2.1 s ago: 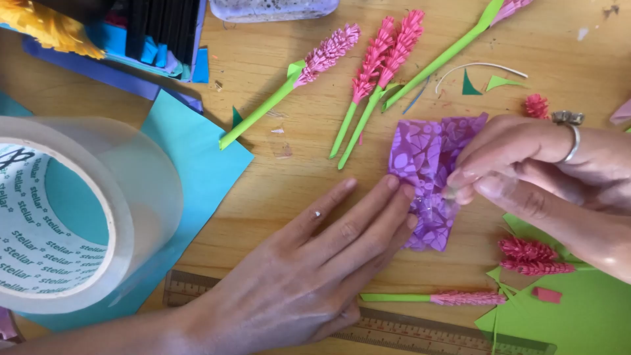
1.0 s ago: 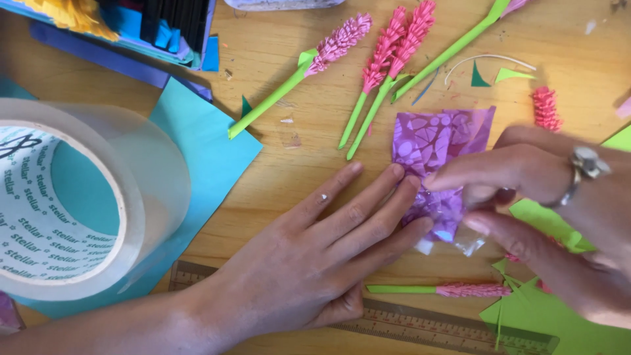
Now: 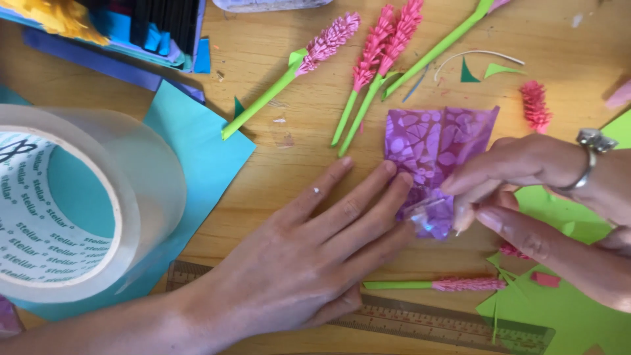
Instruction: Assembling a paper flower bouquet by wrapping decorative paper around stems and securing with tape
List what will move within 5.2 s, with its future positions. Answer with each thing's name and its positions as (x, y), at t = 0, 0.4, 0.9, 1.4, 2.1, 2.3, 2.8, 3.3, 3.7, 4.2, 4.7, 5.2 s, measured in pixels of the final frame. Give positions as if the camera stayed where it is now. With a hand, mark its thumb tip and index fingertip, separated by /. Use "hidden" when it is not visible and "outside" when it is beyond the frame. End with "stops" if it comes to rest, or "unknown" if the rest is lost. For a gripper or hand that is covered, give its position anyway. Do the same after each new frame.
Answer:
purple patterned wrapping paper: (434, 168) outside stops
green-handled scissors: hidden outside outside outside outside (627, 243) (585, 236) (596, 231) (579, 238) (581, 251) (596, 247) (591, 223)
piece of clear tape: (434, 212) (477, 290) hidden hidden hidden hidden hidden hidden hidden hidden outside outside
left hand: (359, 290)/(419, 215) outside/(474, 306) unknown
right hand: (450, 195)/(455, 225) (554, 328)/(527, 284) outside outside outside outside (624, 328)/(608, 247) (626, 316)/(622, 238) (619, 318)/(597, 246) outside outside/(627, 268) outside

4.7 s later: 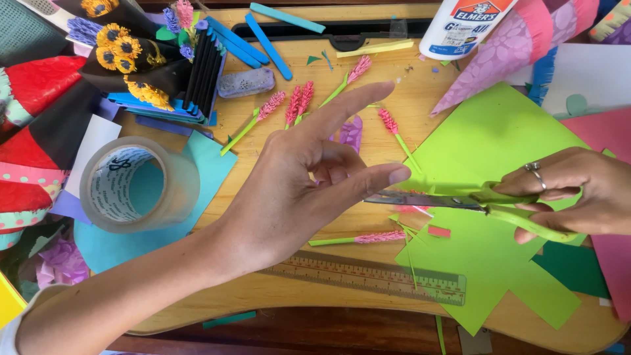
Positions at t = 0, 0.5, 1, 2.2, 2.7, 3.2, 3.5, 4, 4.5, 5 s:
purple patterned wrapping paper: (349, 135) (349, 135) (349, 135) (315, 131) (319, 136) (322, 142) (319, 143) (311, 137) stops
green-handled scissors: (481, 203) (479, 191) (496, 113) (381, 71) stops
piece of clear tape: (380, 197) (367, 195) (330, 188) hidden (350, 174) (343, 173) (329, 166) (326, 166) (328, 166) (347, 170)
left hand: (399, 176)/(396, 92) (367, 155)/(367, 87) (285, 160)/(302, 113) (312, 208)/(324, 178) (311, 217)/(330, 182) (308, 231)/(328, 180) (303, 230)/(326, 178) (300, 225)/(326, 176) (301, 227)/(329, 176) (303, 221)/(326, 178)
right hand: (522, 233)/(490, 205) (529, 204)/(502, 178) (524, 145)/(540, 124) (370, 171)/(341, 157) (372, 176)/(341, 159) (358, 180)/(342, 170) (349, 167)/(322, 126) (335, 170)/(321, 135) (339, 174)/(330, 135) (364, 192)/(353, 144)

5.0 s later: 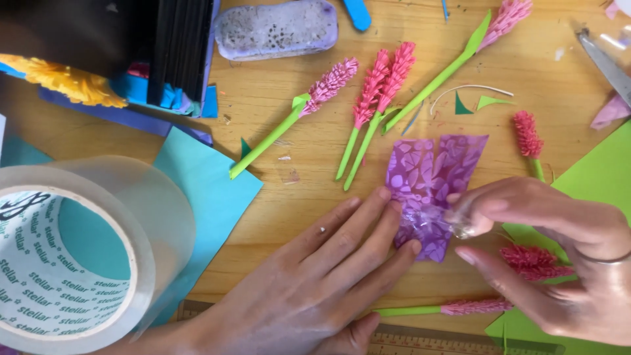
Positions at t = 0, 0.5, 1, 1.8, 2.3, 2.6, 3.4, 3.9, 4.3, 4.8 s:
purple patterned wrapping paper: (428, 193) (428, 189) (415, 192) (412, 194) (413, 192) (414, 190) (428, 215) (436, 226) (431, 216) (432, 212)
piece of clear tape: (446, 223) (452, 236) (418, 218) (413, 222) hidden hidden hidden hidden hidden hidden
left hand: (371, 307)/(415, 241) (370, 306)/(418, 240) (378, 298)/(418, 238) (380, 293)/(417, 237) (378, 296)/(417, 237) (369, 300)/(420, 235) (369, 318)/(414, 255) (385, 329)/(424, 265) (362, 292)/(417, 237) (366, 291)/(433, 239)
right hand: (464, 257)/(478, 196) (494, 260)/(511, 200) (430, 217)/(427, 169) (428, 212)/(414, 174) (412, 213)/(412, 165) (421, 214)/(418, 160) (452, 226)/(407, 174) (458, 234)/(416, 187) (455, 226)/(428, 195) (432, 236)/(421, 189)

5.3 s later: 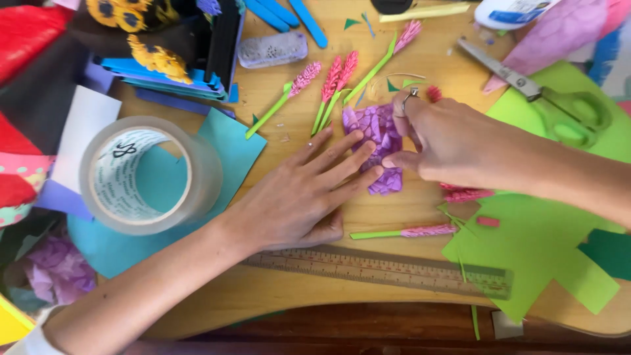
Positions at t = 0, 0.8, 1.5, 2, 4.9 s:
purple patterned wrapping paper: (378, 144) (385, 155) hidden hidden outside
left hand: (347, 226)/(381, 171) (377, 233)/(402, 190) outside unknown
right hand: (391, 167)/(407, 155) (404, 169)/(403, 174) (624, 324)/(612, 260) unknown

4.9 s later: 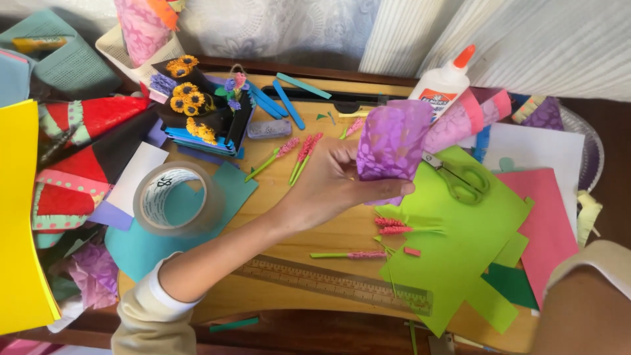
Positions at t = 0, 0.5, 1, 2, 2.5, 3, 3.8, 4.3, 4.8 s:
purple patterned wrapping paper: (391, 148) (398, 144) (408, 136) (408, 132) (413, 143) (363, 116) (370, 221) (367, 143) (368, 150)
bunch of pink paper flowers: (404, 227) (404, 227) (404, 227) (404, 227) (404, 227) (404, 227) (409, 231) (375, 166) (379, 150)
left hand: (408, 189)/(392, 194) (411, 190)/(400, 183) (389, 143)/(391, 146) (395, 145)/(391, 144) (396, 158)/(400, 158) (362, 143)/(358, 136) (346, 213)/(355, 213) (370, 169)/(371, 152) (367, 170)/(373, 162)

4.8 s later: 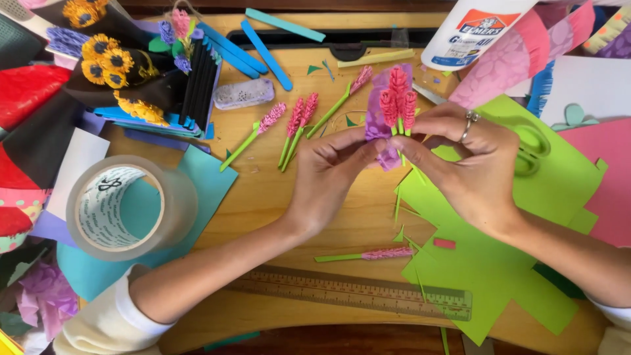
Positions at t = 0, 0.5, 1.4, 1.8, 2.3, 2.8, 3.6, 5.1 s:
purple patterned wrapping paper: (385, 116) (376, 114) (382, 110) (367, 111) (371, 112) (370, 112) (368, 109) (371, 105)
bunch of pink paper flowers: (398, 113) (390, 115) (389, 117) (373, 119) (380, 118) (379, 116) (374, 113) (373, 101)
left hand: (384, 147)/(392, 134) (374, 135)/(385, 132) (385, 145)/(384, 134) (380, 143)/(381, 135) (384, 143)/(385, 128) (382, 144)/(385, 128) (382, 141)/(378, 121) (390, 147)/(383, 131)
right hand: (397, 144)/(405, 127) (387, 148)/(397, 133) (385, 154)/(400, 139) (386, 151)/(389, 140) (396, 141)/(408, 135) (396, 139)/(401, 125) (391, 143)/(396, 131) (390, 143)/(399, 145)

